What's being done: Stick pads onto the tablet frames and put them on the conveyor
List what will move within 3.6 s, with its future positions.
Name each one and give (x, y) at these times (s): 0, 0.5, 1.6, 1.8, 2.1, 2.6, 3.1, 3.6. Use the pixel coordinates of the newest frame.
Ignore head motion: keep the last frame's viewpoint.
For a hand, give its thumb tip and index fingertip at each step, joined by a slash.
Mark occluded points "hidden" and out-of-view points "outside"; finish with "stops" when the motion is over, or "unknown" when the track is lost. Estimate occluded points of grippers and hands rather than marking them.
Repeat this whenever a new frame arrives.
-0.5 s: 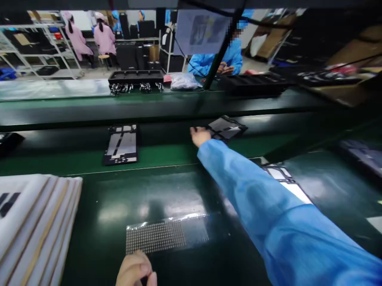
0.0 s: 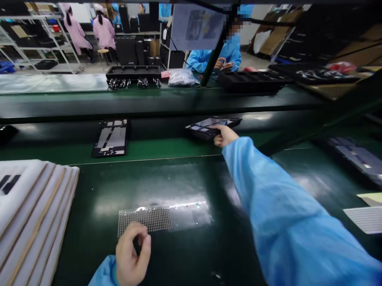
black tweezers: hidden (236, 214) (199, 205) (202, 266) (202, 270) (188, 202) (195, 205) (213, 271)
black tablet frame with silver plate: (216, 180) outside (186, 265) stops
left hand: (143, 231)/(142, 230) outside/(178, 275) (166, 220)/(169, 215) (170, 227)/(170, 216) (170, 227)/(170, 216) (163, 219)/(171, 215) (162, 219)/(170, 214) (165, 220)/(171, 215)

